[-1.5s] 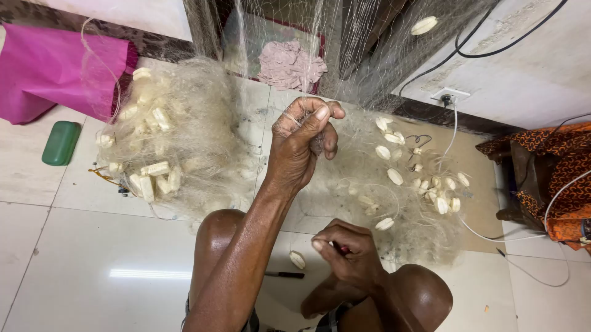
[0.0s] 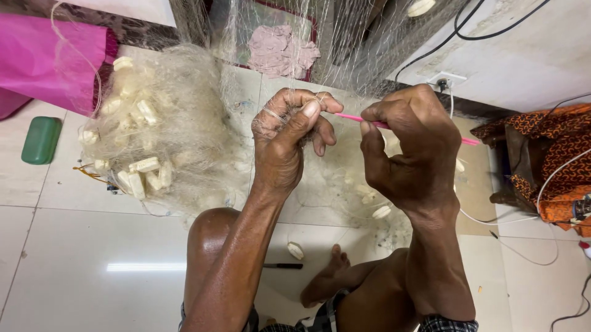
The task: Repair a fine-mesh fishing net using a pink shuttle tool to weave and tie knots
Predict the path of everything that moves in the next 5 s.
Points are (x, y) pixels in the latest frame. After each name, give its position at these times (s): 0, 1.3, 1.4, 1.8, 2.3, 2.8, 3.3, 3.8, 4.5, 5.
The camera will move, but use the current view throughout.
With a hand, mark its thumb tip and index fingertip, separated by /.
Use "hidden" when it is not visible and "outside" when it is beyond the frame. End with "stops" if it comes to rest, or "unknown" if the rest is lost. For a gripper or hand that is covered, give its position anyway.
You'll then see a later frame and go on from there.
pink netting shuttle: (397, 127) (370, 128) (371, 151) (359, 221) (421, 237) (350, 230) (344, 128) (355, 128) (362, 132) (350, 126)
fine-mesh fishing net: (312, 74) (299, 65) (294, 64) (291, 68) (291, 64) (295, 65) (294, 63) (295, 63) (299, 64) (301, 65)
left hand: (312, 110)/(315, 109) (293, 104)/(301, 104) (286, 99)/(293, 101) (287, 98)/(294, 100) (301, 101)/(310, 103) (301, 100)/(305, 103) (297, 96)/(302, 99) (298, 99)/(305, 101) (301, 101)/(308, 103) (302, 100)/(312, 103)
right hand: (368, 126)/(368, 118) (375, 131)/(381, 126) (380, 155)/(379, 148) (362, 223)/(359, 220) (422, 241)/(416, 236) (363, 215)/(359, 206) (347, 130)/(354, 125) (347, 118)/(349, 115) (353, 119)/(357, 119) (340, 118)/(356, 108)

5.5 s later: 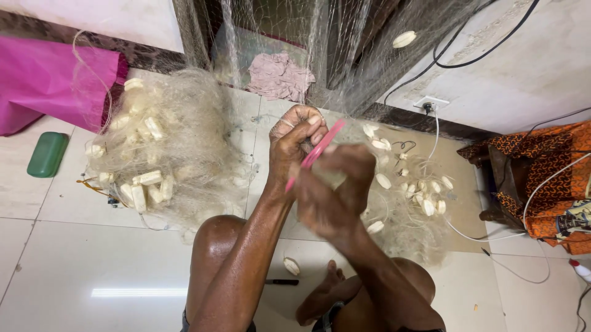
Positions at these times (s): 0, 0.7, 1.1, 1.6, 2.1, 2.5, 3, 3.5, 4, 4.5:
pink netting shuttle: (315, 155) (364, 258) (326, 276) (317, 274) (318, 275) (319, 275) (302, 274) (266, 230) (264, 213) (273, 215)
fine-mesh fishing net: (309, 89) (306, 88) (307, 86) (299, 84) (300, 84) (302, 86) (308, 92) (318, 100) (320, 103) (323, 104)
left hand: (313, 120)/(315, 122) (307, 116)/(310, 118) (304, 116)/(307, 115) (293, 114)/(296, 110) (291, 115)/(293, 112) (292, 116)/(297, 116) (307, 120)/(308, 123) (323, 134)/(324, 128) (326, 138)/(328, 131) (336, 148)/(335, 128)
right hand: (289, 162)/(293, 169) (334, 241)/(329, 232) (293, 277)/(280, 261) (288, 269)/(275, 256) (288, 262)/(281, 253) (288, 262)/(281, 254) (262, 278)/(247, 257) (216, 233)/(205, 209) (232, 235)/(202, 192) (236, 231)/(205, 188)

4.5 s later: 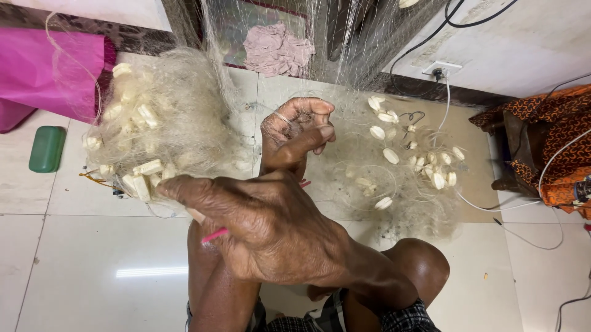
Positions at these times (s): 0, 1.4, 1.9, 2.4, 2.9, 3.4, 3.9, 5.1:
pink netting shuttle: (255, 211) (241, 213) (239, 222) (240, 239) (244, 237) (242, 233) (244, 237) (362, 126)
fine-mesh fishing net: (312, 80) (308, 79) (308, 79) (306, 76) (307, 74) (307, 76) (308, 74) (290, 73)
left hand: (329, 131)/(327, 107) (324, 125)/(321, 116) (323, 125)/(319, 117) (319, 121)/(319, 116) (324, 118)/(323, 113) (329, 119)/(325, 113) (327, 116)/(323, 113) (304, 118)/(304, 119)
right hand: (216, 229)/(172, 186) (197, 235)/(152, 180) (207, 241)/(150, 191) (182, 253)/(158, 222) (205, 251)/(184, 228) (206, 241)/(183, 221) (209, 247)/(181, 223) (330, 116)/(334, 117)

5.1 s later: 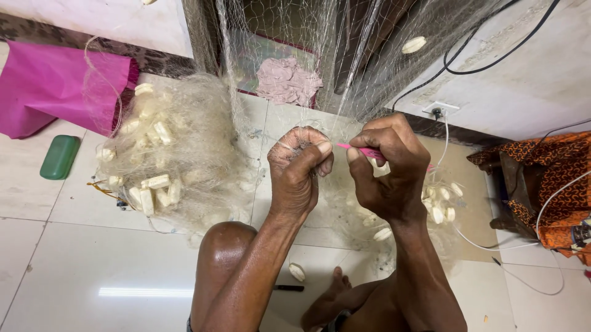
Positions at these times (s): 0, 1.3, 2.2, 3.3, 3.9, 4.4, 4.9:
pink netting shuttle: (379, 155) (345, 148) (514, 231) hidden hidden (356, 325) (352, 310)
fine-mesh fishing net: (316, 106) (325, 101) (328, 100) (333, 105) (334, 110) (318, 108) (315, 109)
left hand: (326, 145)/(325, 146) (336, 137)/(341, 144) (335, 144)/(339, 145) (343, 159)/(342, 162) (347, 170)/(343, 168) (331, 159)/(330, 151) (329, 150)/(325, 149)
right hand: (351, 145)/(354, 146) (347, 166)/(350, 162) outside (334, 279)/(327, 272) (339, 316)/(337, 314) (323, 310)/(319, 308) (316, 320)/(310, 309)

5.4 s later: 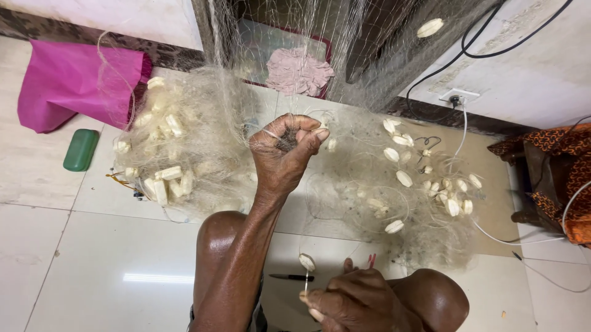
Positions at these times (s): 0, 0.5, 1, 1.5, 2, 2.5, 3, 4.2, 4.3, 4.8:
pink netting shuttle: (371, 264) (384, 255) (385, 214) (386, 170) (387, 125) (387, 118) (390, 120) (361, 122) (356, 125) (328, 123)
fine-mesh fishing net: (309, 97) (301, 94) (290, 90) (298, 94) (302, 99) (302, 99) (305, 100) (311, 100) (313, 100) (311, 95)
left hand: (324, 137)/(317, 129) (312, 131)/(314, 127) (303, 129)/(305, 127) (312, 127)/(311, 127) (320, 133)/(318, 130) (321, 135)/(319, 133) (324, 136)/(324, 134) (340, 143)/(339, 141) (347, 145)/(344, 142) (335, 134)/(338, 127)
right hand: (313, 309)/(311, 297) (308, 312)/(298, 296) (394, 152)/(390, 165) (360, 110)/(351, 125) (332, 109)/(345, 116) (336, 103)/(346, 111) (338, 107)/(350, 114) (334, 130)/(342, 126) (320, 132)/(342, 124) (298, 130)/(310, 108)

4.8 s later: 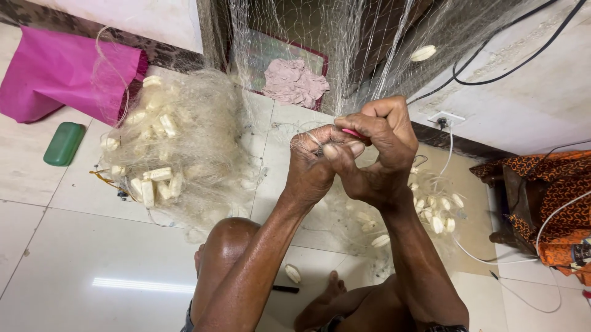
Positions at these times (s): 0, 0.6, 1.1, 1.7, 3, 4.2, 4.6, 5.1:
pink netting shuttle: (356, 135) (353, 151) (378, 220) (401, 285) (347, 280) (380, 260) (412, 290) (457, 279)
fine-mesh fishing net: (332, 107) (331, 103) (334, 105) (333, 108) (332, 103) (333, 102) (324, 96) (320, 97)
left hand: (354, 145)/(356, 139) (347, 135)/(348, 143) (342, 142)/(345, 144) (341, 147)/(343, 141) (332, 144)/(333, 146) (341, 145)/(335, 142) (323, 130)/(324, 130) (309, 123)/(319, 122)
right hand: (328, 139)/(338, 119) (343, 169)/(346, 165) (392, 203)/(400, 181) (367, 297)/(345, 277) (321, 291)/(303, 282) (327, 301)/(330, 298) (371, 288)/(367, 274) (414, 257)/(419, 237)

